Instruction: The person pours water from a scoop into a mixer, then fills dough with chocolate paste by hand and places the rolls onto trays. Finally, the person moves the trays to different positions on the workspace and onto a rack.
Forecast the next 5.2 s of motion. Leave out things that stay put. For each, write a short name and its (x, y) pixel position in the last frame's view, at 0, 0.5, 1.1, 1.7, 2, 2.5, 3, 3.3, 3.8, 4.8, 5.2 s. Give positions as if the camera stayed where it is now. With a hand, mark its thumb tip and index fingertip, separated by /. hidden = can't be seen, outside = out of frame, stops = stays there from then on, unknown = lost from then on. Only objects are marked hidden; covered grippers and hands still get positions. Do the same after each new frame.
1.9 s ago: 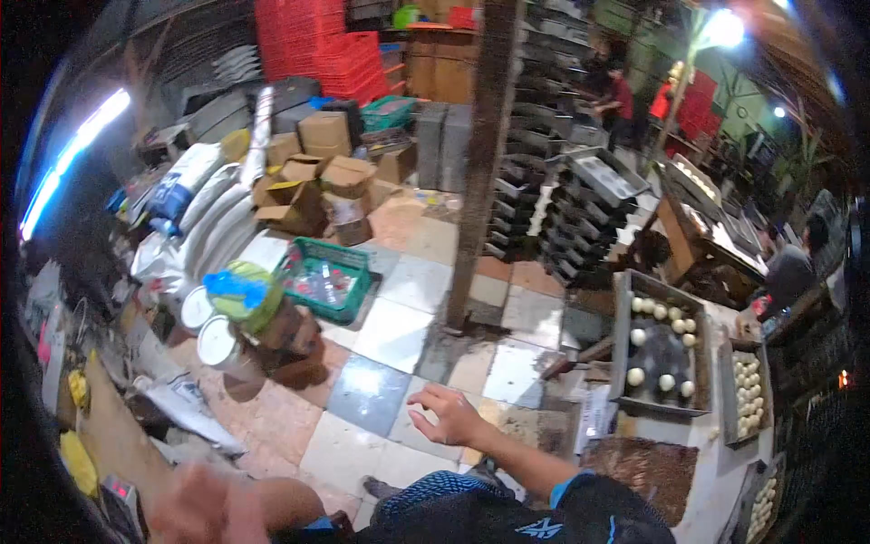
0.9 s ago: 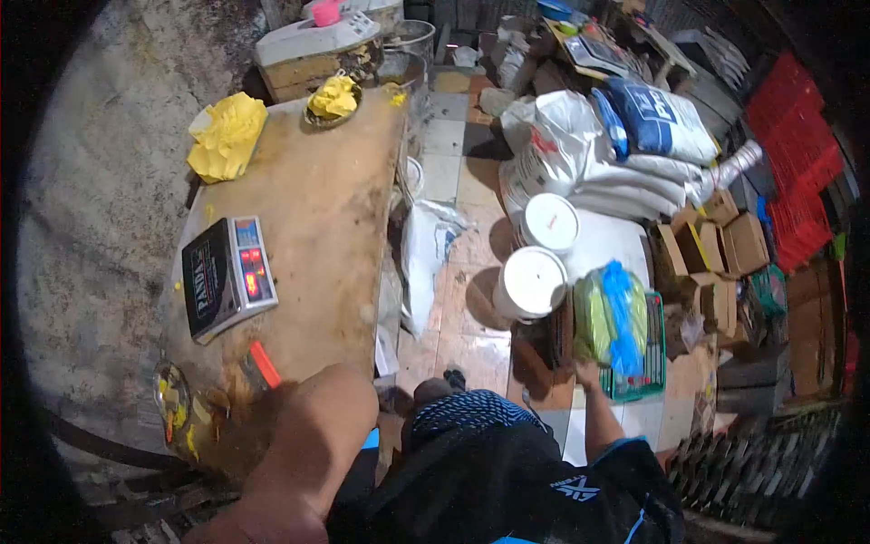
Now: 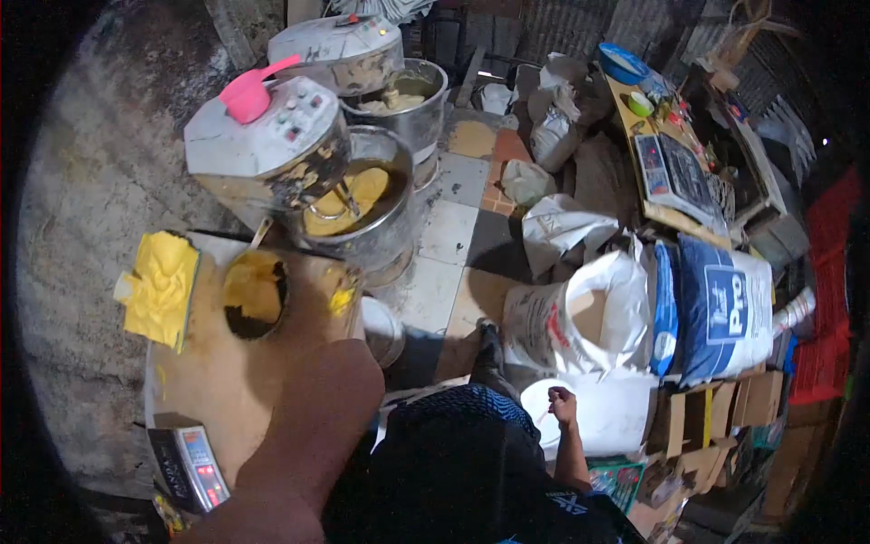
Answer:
pink plastic scoop: (247, 97) (247, 97) (246, 94) (318, 45) (384, 45) (412, 66) (417, 76) (417, 78) stops
right hand: (550, 387)/(547, 386) (496, 109)/(496, 108) (256, 78)/(266, 86) (334, 31)/(345, 40) (399, 34)/(404, 38) (424, 54)/(426, 61) (429, 64)/(429, 71) stops

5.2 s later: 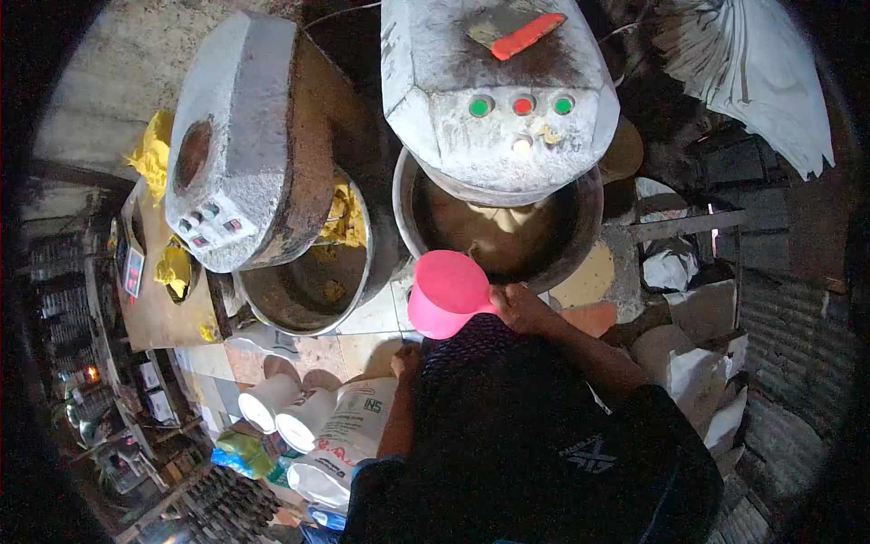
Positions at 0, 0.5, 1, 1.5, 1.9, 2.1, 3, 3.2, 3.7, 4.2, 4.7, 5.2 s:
pink plastic scoop: (449, 292) (447, 294) (445, 296) (444, 297) (442, 299) (442, 299) (427, 288) (392, 252) (165, 188) (174, 142) (114, 268) hidden
left hand: (415, 341)/(413, 342) (416, 340)/(414, 344) (417, 341)/(413, 344) (417, 339)/(413, 341) (415, 340)/(412, 343) (419, 339)/(414, 344) (407, 344)/(403, 350) (397, 353)/(395, 358) (383, 405)/(389, 405) (365, 418)/(374, 418) (299, 386)/(305, 384) (176, 492)/(178, 492)
right hand: (494, 296)/(493, 292) (494, 303)/(491, 294) (495, 303)/(486, 286) (493, 305)/(485, 287) (491, 306)/(482, 290) (492, 305)/(482, 290) (468, 283)/(478, 281) (413, 255)/(431, 252) (160, 165)/(192, 167) (182, 107)/(192, 119) (58, 243)/(57, 227) (84, 415)/(80, 419)

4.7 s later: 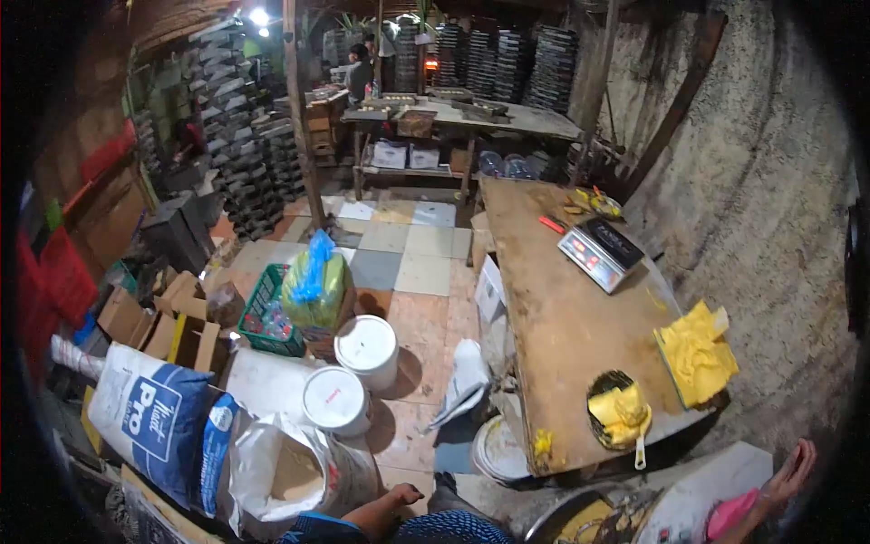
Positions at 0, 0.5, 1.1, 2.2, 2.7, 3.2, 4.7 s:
left hand: (425, 494)/(420, 491) (314, 243)/(312, 239) (326, 112)/(320, 86) (387, 62)/(388, 55) unknown
right hand: (799, 448)/(804, 438) (658, 247)/(646, 204) (490, 96)/(488, 72) (452, 64)/(453, 58) unknown

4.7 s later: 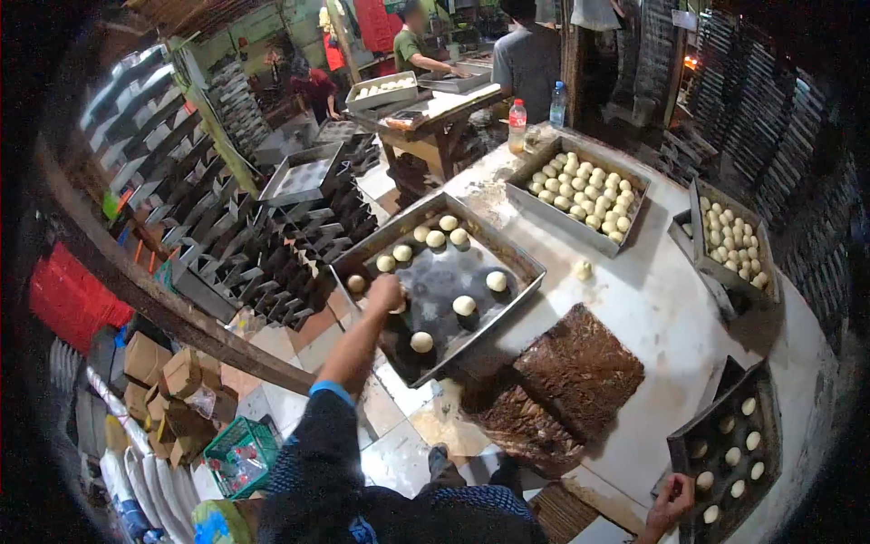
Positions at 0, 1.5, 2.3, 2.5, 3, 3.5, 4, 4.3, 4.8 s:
metal spoon: hidden hidden (569, 449) (565, 450) (560, 430) (606, 439) (666, 351) (630, 318) (638, 358)
dough ball: (396, 303) (401, 522) (436, 471) (435, 455) (434, 457) (428, 468) (486, 473) (552, 481) (537, 463)
left hand: (399, 288)/(393, 281) (402, 542)/(394, 483) (419, 471)/(444, 456) (421, 453)/(437, 436) (421, 454)/(438, 438) (417, 462)/(435, 453) (489, 473)/(502, 463) (553, 484)/(558, 474) (541, 462)/(554, 454)
right hand: (673, 471)/(672, 477) (402, 516)/(405, 498) (560, 478)/(569, 460) (553, 477)/(561, 459) (568, 453)/(569, 434) (610, 451)/(611, 439) (648, 377)/(650, 378) (639, 342)/(638, 339) (641, 367)/(640, 368)

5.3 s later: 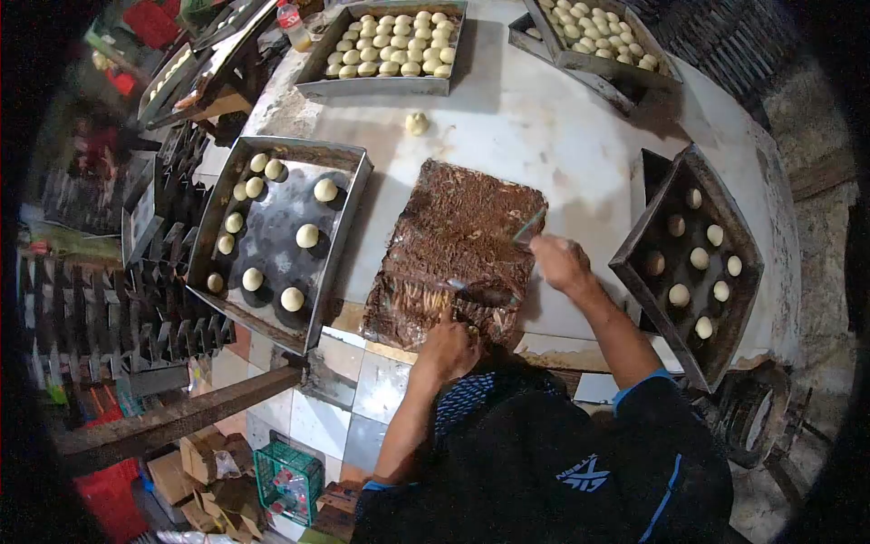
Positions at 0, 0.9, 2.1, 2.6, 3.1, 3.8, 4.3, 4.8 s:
metal spoon: (527, 227) (522, 220) (485, 305) (528, 310) stops
dough ball: (473, 336) hidden (456, 308) (419, 363) (350, 490) (346, 436) (293, 387) (265, 309)
left hand: (472, 337)/(462, 339) (470, 338)/(461, 329) (426, 306)/(451, 292) (378, 387)/(400, 353) (355, 533)/(322, 496) (335, 484)/(313, 439) (288, 399)/(242, 334) (263, 304)/(262, 302)
right hand: (550, 239)/(551, 239) (544, 216)/(541, 215) (517, 317)/(503, 296) (446, 376)/(441, 359) (355, 533)/(348, 534) (342, 475)/(330, 461) (279, 391)/(271, 381) (218, 300)/(216, 291)

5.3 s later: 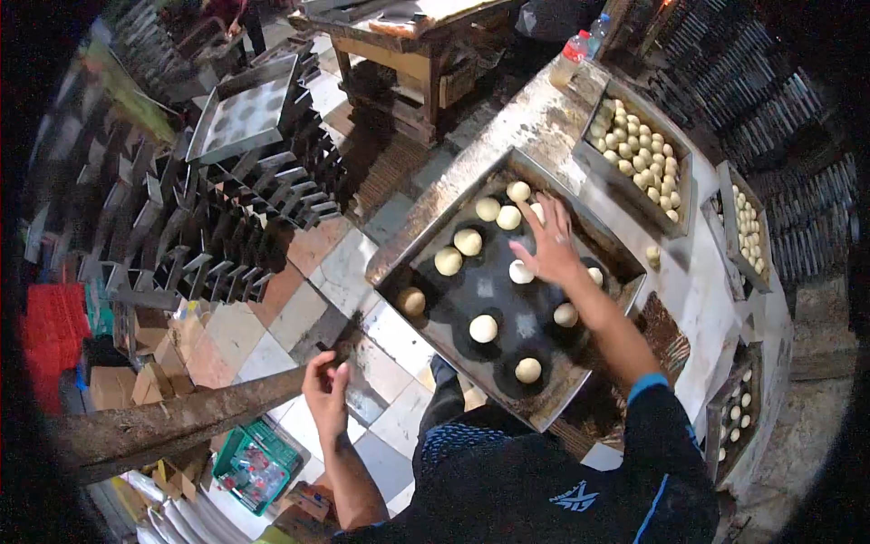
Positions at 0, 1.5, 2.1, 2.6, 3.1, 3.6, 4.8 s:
metal spoon: (658, 420) (658, 420) (658, 420) (658, 420) (655, 416) (679, 364) (660, 342)
dough ball: (447, 261) (613, 362) (644, 504) (581, 533) (641, 463) (643, 438) (633, 440)
bunch of dough balls: (513, 208) (701, 319) stops
left hand: (349, 365)/(338, 353) (609, 372)/(612, 344) (632, 505)/(632, 489) (583, 529)/(590, 515) (640, 468)/(639, 444) (646, 435)/(641, 414) (634, 443)/(627, 420)
right hand: (511, 247)/(518, 205) (695, 335)/(704, 323) (652, 506)/(659, 496) (610, 520)/(598, 508) (661, 426)/(670, 414) (684, 376)/(680, 372) (672, 346)/(666, 340)

